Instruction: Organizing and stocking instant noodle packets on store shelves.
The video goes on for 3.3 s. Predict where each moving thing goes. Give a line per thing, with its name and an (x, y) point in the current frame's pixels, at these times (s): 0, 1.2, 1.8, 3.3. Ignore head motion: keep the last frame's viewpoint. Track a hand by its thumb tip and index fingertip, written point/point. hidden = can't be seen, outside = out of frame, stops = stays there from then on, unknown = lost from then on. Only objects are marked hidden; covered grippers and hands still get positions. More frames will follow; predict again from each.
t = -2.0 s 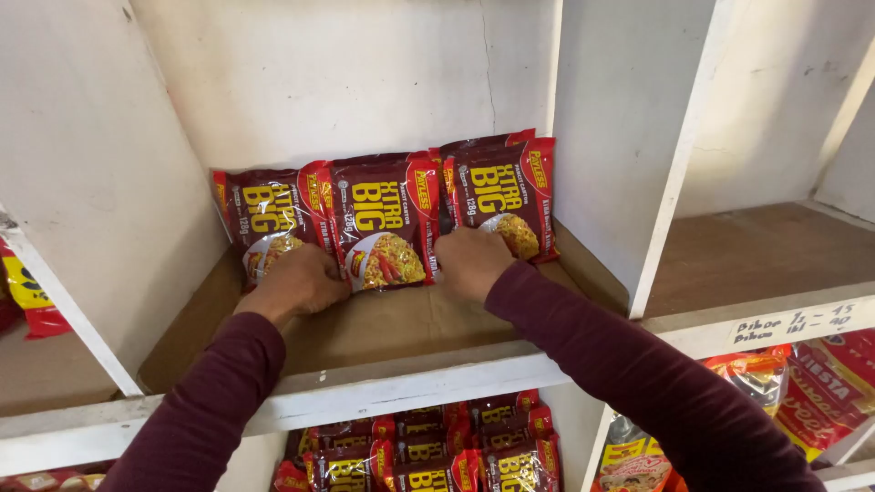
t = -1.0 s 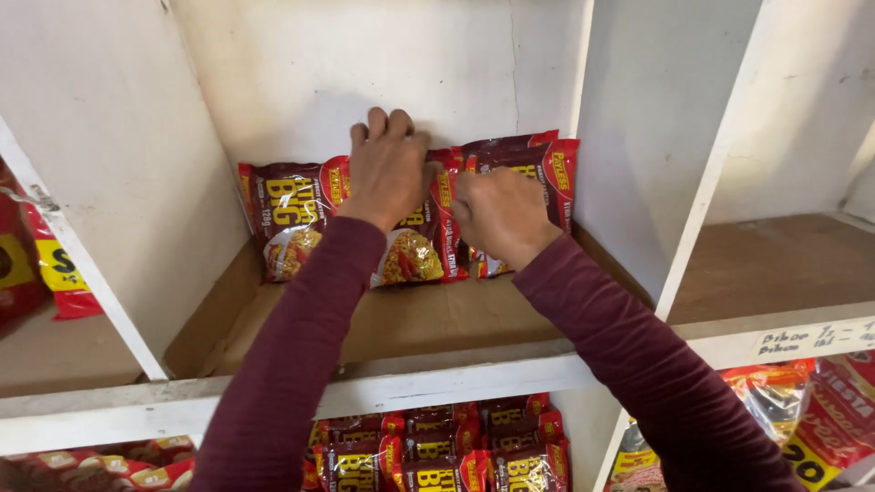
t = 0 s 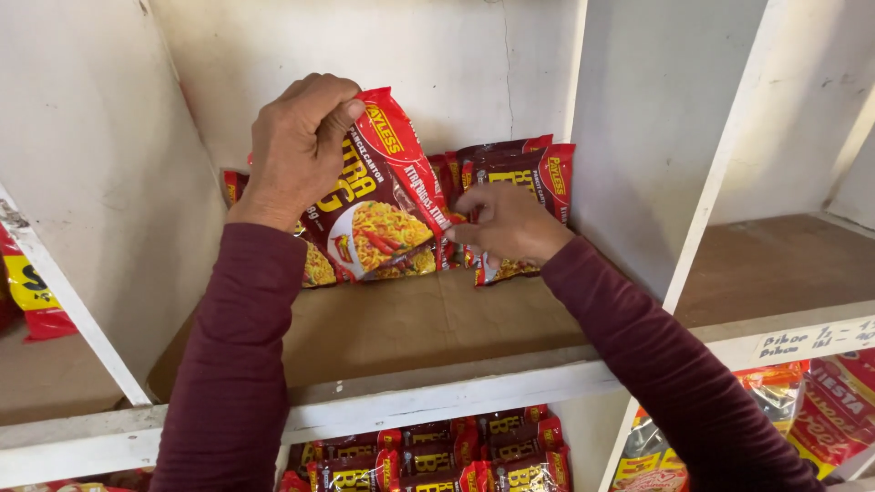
maroon Xtra Big noodle packet: (372, 191) (372, 213) (409, 220) (413, 223)
left hand: (361, 99)/(356, 100) (381, 130)/(369, 145) (442, 153)/(416, 161) (439, 159)/(407, 165)
right hand: (451, 235)/(460, 220) (479, 233)/(472, 231) (497, 201)/(508, 207) (488, 210)/(502, 206)

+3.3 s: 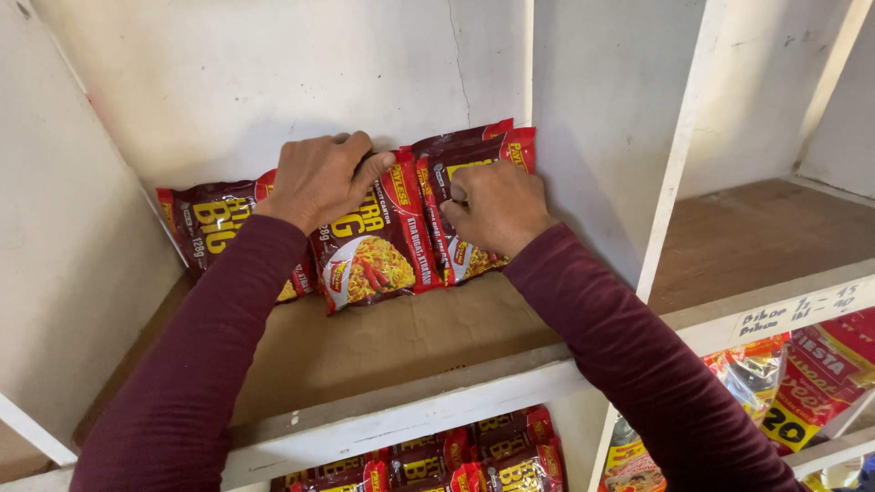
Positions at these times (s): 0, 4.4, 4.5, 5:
maroon Xtra Big noodle packet: (372, 230) (343, 215) stops
left hand: (393, 158)/(360, 167) outside outside outside
right hand: (450, 210)/(465, 203) outside outside outside

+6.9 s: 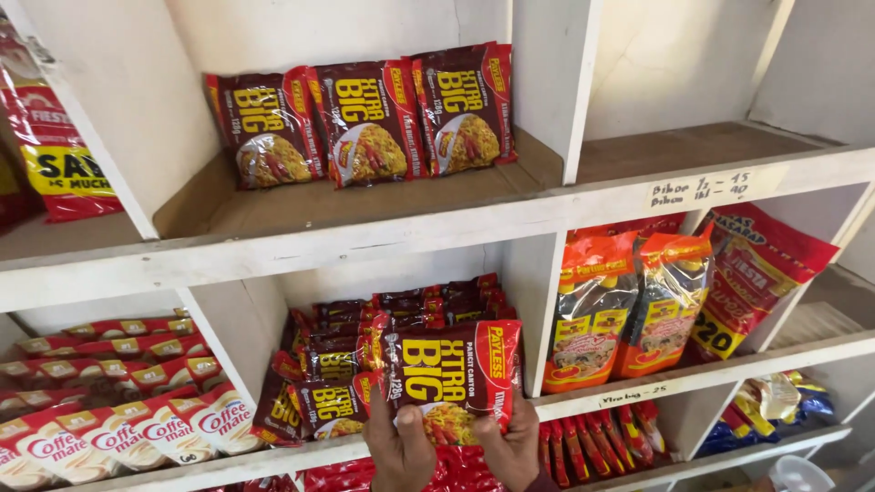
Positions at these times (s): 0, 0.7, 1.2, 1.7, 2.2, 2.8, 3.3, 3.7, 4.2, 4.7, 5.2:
maroon Xtra Big noodle packet: (443, 380) (434, 372) (430, 372) (380, 257) (253, 119) (275, 148) (276, 135) (267, 113) (268, 118) stops
left hand: (402, 406)/(402, 374) (394, 346)/(403, 344) (369, 342)/(367, 332) (352, 283)/(350, 254) (220, 131)/(224, 110) (264, 215)/(260, 173) (259, 197)/(252, 168) (250, 173)/(250, 146) (257, 143)/(254, 142) (257, 164)/(242, 159) (250, 168)/(241, 159)
right hand: (483, 409)/(478, 397) (472, 336)/(464, 343) (488, 319)/(480, 330) (475, 176)/(477, 228) (319, 157)/(327, 109) (329, 187)/(321, 162) (341, 190)/(343, 181) (328, 193)/(332, 139) (313, 194)/(306, 161) (307, 191)/(309, 153) (305, 191)/(306, 156)

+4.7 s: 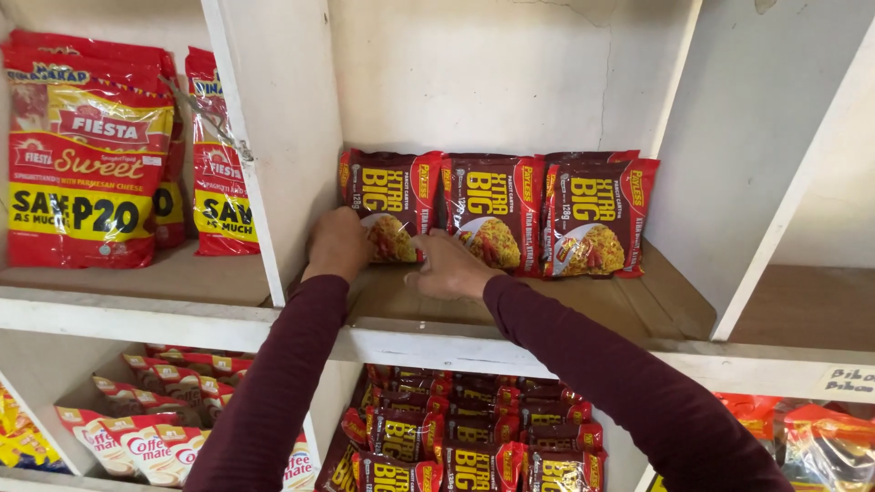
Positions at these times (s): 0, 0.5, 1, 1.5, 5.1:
maroon Xtra Big noodle packet: (390, 206) (387, 206) (384, 204) (401, 219) (401, 219)
left hand: (367, 239)/(354, 232) (360, 241)/(354, 231) (350, 231)/(348, 228) (378, 210)/(363, 211) outside
right hand: (409, 283)/(416, 240) (407, 283)/(414, 243) (414, 281)/(420, 254) (500, 330)/(511, 319) outside

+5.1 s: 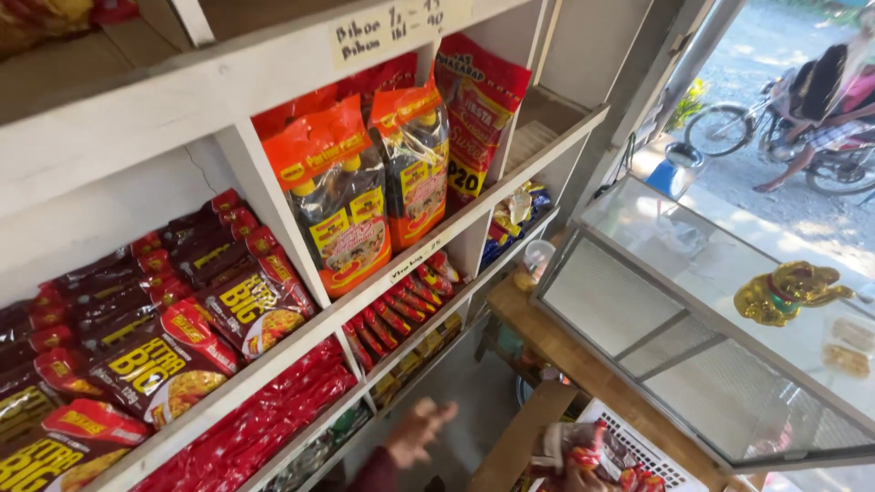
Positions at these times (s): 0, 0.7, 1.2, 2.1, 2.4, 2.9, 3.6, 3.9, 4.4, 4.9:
maroon Xtra Big noodle packet: (574, 451) (487, 375) (430, 349) (378, 372) (358, 363) (276, 334) (291, 316) (184, 344) outside hidden
left hand: (450, 400)/(436, 405) (486, 367)/(486, 359) (423, 342)/(418, 329) (380, 301)/(352, 313) (377, 293)/(325, 313) (254, 348)/(255, 314) (217, 370)/(237, 356) (170, 408)/(63, 318) outside unknown
right hand: (566, 454)/(556, 445) (511, 368)/(507, 363) (455, 320)/(447, 313) (437, 359)/(392, 344) (389, 392)/(377, 357) (343, 363)/(328, 328) (353, 273)/(345, 286) (193, 311)/(192, 282) outside unknown

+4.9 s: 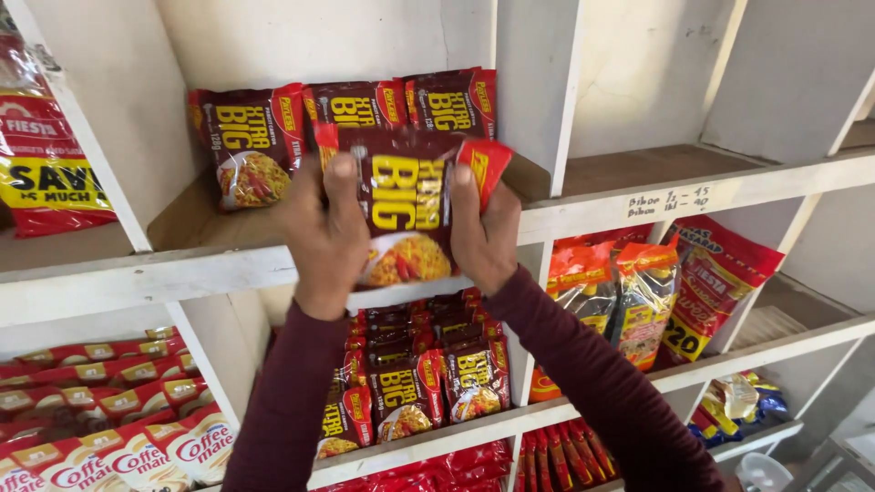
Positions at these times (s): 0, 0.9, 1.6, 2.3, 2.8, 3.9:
maroon Xtra Big noodle packet: (405, 202) (272, 122) (354, 186) (510, 346) (507, 362) (449, 376)
left hand: (344, 164)/(349, 189) (198, 106)/(231, 114) (237, 197)/(279, 197) (492, 370)/(486, 371) (370, 358)/(376, 351) (404, 343)/(425, 371)
right hand: (458, 170)/(438, 169) (322, 95)/(322, 94) (420, 163)/(416, 179) (516, 379)/(489, 358) (506, 399)/(496, 381) (512, 373)/(518, 327)

